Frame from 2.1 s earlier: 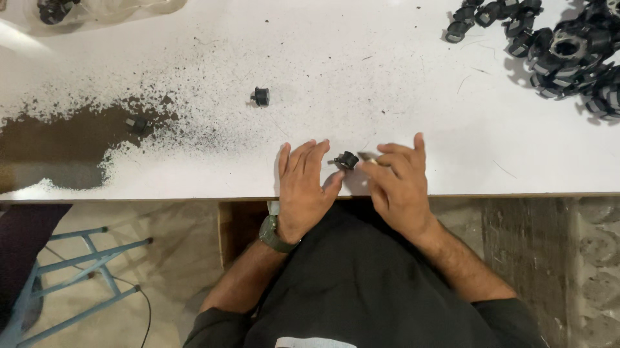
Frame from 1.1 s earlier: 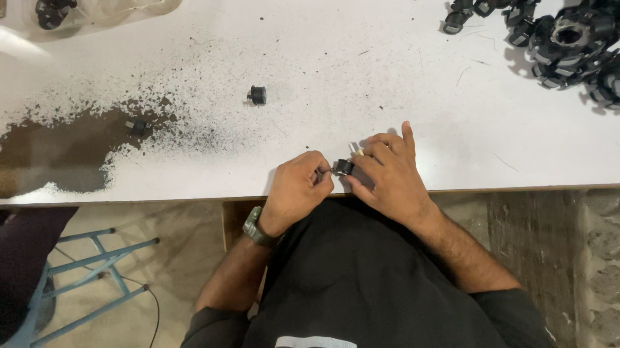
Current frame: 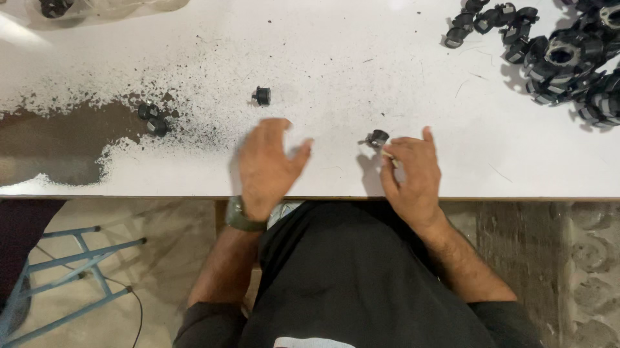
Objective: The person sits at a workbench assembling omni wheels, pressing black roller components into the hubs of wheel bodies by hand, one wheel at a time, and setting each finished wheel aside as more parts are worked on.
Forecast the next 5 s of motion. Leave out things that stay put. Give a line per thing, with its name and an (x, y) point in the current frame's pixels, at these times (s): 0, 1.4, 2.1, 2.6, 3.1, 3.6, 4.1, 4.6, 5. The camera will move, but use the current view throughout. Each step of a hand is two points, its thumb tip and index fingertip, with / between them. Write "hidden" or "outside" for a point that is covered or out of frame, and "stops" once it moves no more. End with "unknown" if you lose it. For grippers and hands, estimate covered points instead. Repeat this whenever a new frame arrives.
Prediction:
small blade with yellowish taped handle: (388, 155) (361, 156) (384, 151) (398, 167) (364, 154) (376, 155) (366, 191) (364, 193) (362, 195)
small black spool-shaped roller: (378, 138) (398, 118) stops
small black spool-shaped roller: (262, 96) (347, 169) (350, 169) (353, 165) (353, 171) stops
left hand: (306, 142)/(287, 128) (327, 185)/(325, 181) (336, 187)/(331, 178) (371, 199)/(339, 163) (342, 181)/(345, 157) (337, 188)/(334, 175) (342, 185)/(341, 177) (342, 184)/(342, 177) (347, 186)/(347, 180)
right hand: (386, 160)/(386, 150) (348, 183)/(358, 166) (371, 174)/(379, 157) (399, 183)/(388, 176) (354, 185)/(358, 160) (353, 190)/(371, 164) (361, 191)/(362, 183) (359, 191)/(362, 186) (356, 194)/(359, 188)

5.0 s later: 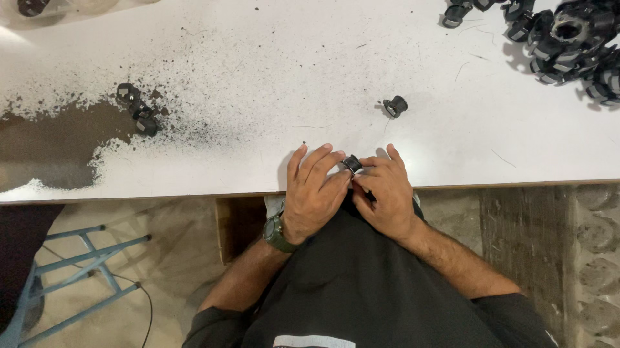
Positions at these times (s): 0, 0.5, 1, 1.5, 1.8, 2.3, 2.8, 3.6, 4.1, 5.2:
small blade with yellowish taped handle: (361, 186) (360, 187) (365, 165) (369, 144) (365, 149) (365, 150) (363, 151) (371, 189) hidden (406, 145)
small black spool-shaped roller: (352, 163) (349, 164) (349, 163) (351, 163) (351, 164) (352, 164) (350, 167) (357, 166) (366, 152) (520, 125)
left hand: (346, 177)/(345, 172) (339, 175)/(338, 172) (338, 176)/(339, 172) (343, 168)/(343, 154) (339, 167)/(338, 156) (334, 171)/(334, 165) (337, 167)/(334, 164) (344, 173)/(339, 169) (349, 174)/(346, 172) (293, 117)/(292, 91)
right hand: (356, 185)/(358, 179) (355, 185)/(358, 184) (355, 179)/(353, 179) (354, 180)/(364, 153) (351, 178)/(360, 158) (352, 178)/(362, 161) (350, 181)/(359, 161) (364, 184)/(366, 180) (375, 167)/(376, 162) (407, 150)/(415, 138)

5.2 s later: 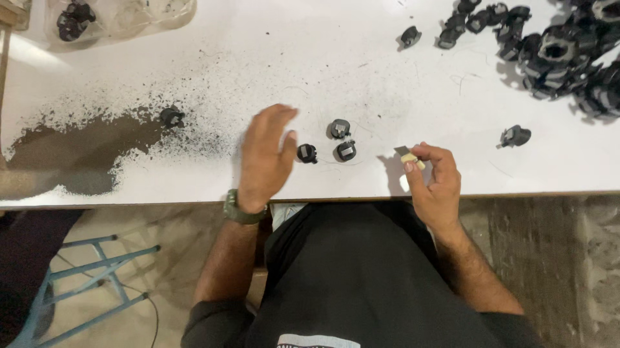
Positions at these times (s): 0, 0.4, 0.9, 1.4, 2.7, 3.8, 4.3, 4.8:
small blade with yellowish taped handle: (408, 157) (395, 164) (361, 165) (364, 165) (363, 197) (366, 183) (358, 168) (357, 168)
small black spool-shaped roller: (306, 153) (317, 159) (347, 179) (351, 179) (351, 178) (348, 177) stops
left hand: (299, 130)/(299, 105) (323, 164)/(320, 146) (330, 173)/(341, 132) (339, 192)/(339, 181) (347, 191)/(346, 188) (338, 186)/(336, 162) (334, 183)/(334, 175) (333, 185)/(333, 179)
right hand: (409, 162)/(416, 150) (399, 175)/(392, 170) (344, 193)/(355, 173) (348, 191)/(361, 172) (359, 196)/(362, 190) (366, 193)/(360, 186) (353, 194)/(355, 175) (349, 194)/(353, 175)

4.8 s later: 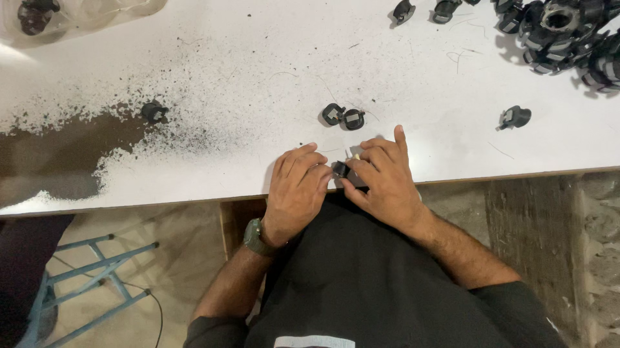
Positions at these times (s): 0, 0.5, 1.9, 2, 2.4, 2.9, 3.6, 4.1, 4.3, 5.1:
small blade with yellowish taped handle: (353, 156) (350, 157) (367, 189) (368, 189) (368, 179) (384, 152) (358, 149) (361, 147) (373, 160) (360, 184)
small black spool-shaped roller: (341, 169) (339, 172) (354, 168) (354, 168) (360, 161) (405, 119) stops
small black spool-shaped roller: (353, 119) (353, 119) (353, 119) (353, 119) (353, 119) (348, 141) (348, 167) (340, 165) stops
left hand: (328, 175)/(328, 169) (328, 171)/(327, 166) (343, 177)/(338, 173) (344, 179)/(340, 175) (349, 172)/(344, 166) (345, 149)/(351, 128) (340, 176)/(347, 161) (331, 212)/(314, 186) (351, 198)/(336, 182) (336, 178)/(336, 176)
right hand: (345, 183)/(348, 164) (343, 186)/(346, 165) (359, 186)/(362, 179) (360, 185)/(362, 179) (367, 176)/(365, 172) (397, 159)/(389, 153) (352, 178)/(359, 161) (349, 177)/(359, 160) (366, 175)/(368, 168) (353, 183)/(353, 175)

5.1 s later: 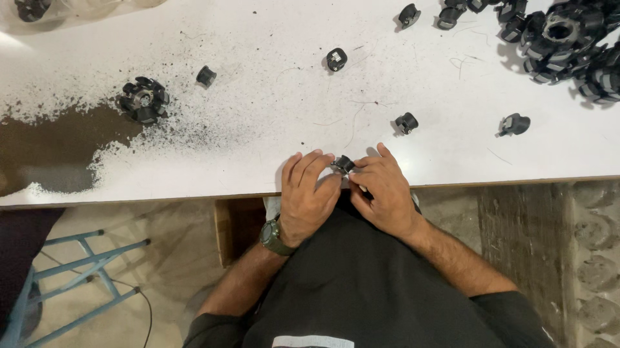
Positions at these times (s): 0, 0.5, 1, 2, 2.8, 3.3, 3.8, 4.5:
small blade with yellowish taped handle: (359, 186) (359, 186) (359, 175) (359, 153) (350, 158) (351, 158) (359, 193) hidden
small black spool-shaped roller: (343, 164) (342, 165) (342, 167) (344, 166) (342, 175) (338, 176) (344, 175) (348, 174)
left hand: (335, 179)/(335, 177) (334, 177)/(333, 173) (335, 176)/(334, 174) (329, 176)/(322, 156) (331, 176)/(332, 170) (321, 182)/(318, 179) (332, 184)/(330, 181) (337, 184)/(335, 180)
right hand: (352, 185)/(353, 177) (353, 185)/(353, 178) (352, 184)/(350, 181) (344, 179)/(353, 160) (342, 189)/(344, 167) (341, 188)/(344, 166) (351, 191)/(353, 183) (355, 188)/(355, 185)

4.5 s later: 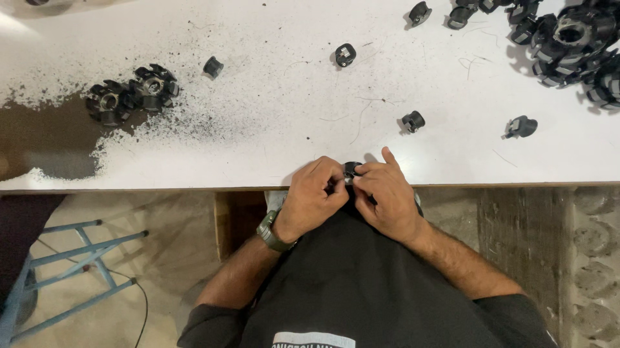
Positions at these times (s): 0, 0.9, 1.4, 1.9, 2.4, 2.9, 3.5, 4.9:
small blade with yellowish taped handle: hidden (384, 136) (367, 151) (366, 180) (363, 183) (365, 188) hidden (358, 154)
small black spool-shaped roller: (352, 171) (425, 114) stops
small black spool-shaped roller: (345, 55) (352, 132) (355, 167) (352, 160) (351, 160) (349, 160) (350, 160) (348, 171)
left hand: (340, 180)/(338, 177) (348, 142)/(357, 117) (339, 178)/(348, 162) (338, 175)/(339, 167) (341, 175)/(340, 173) (338, 172)/(337, 167) (338, 174)/(339, 168) (328, 192)/(322, 171)
right hand: (358, 186)/(358, 182) (371, 160)/(374, 142) (354, 179)/(362, 162) (362, 183)/(365, 175) (356, 182)/(358, 172) (356, 183)/(359, 178) (354, 181)/(351, 176) (347, 184)/(354, 162)

